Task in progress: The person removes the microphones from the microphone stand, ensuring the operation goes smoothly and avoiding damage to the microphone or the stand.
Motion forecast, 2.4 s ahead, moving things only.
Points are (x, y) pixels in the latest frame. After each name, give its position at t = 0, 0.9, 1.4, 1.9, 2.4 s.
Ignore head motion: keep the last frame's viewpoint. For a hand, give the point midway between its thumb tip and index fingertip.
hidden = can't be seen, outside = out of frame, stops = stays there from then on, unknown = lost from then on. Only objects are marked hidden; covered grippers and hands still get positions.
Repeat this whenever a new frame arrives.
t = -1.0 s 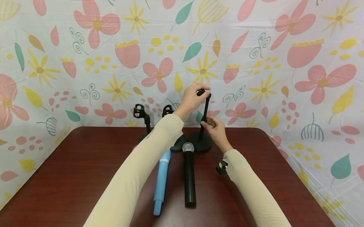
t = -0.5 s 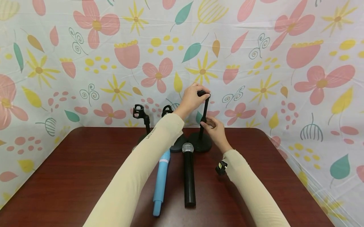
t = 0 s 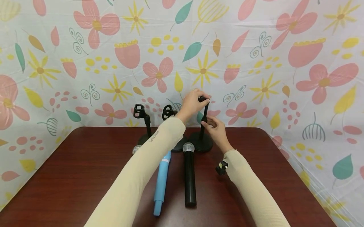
left hand: (216, 98) (215, 98) (215, 100) (213, 107) (212, 112)

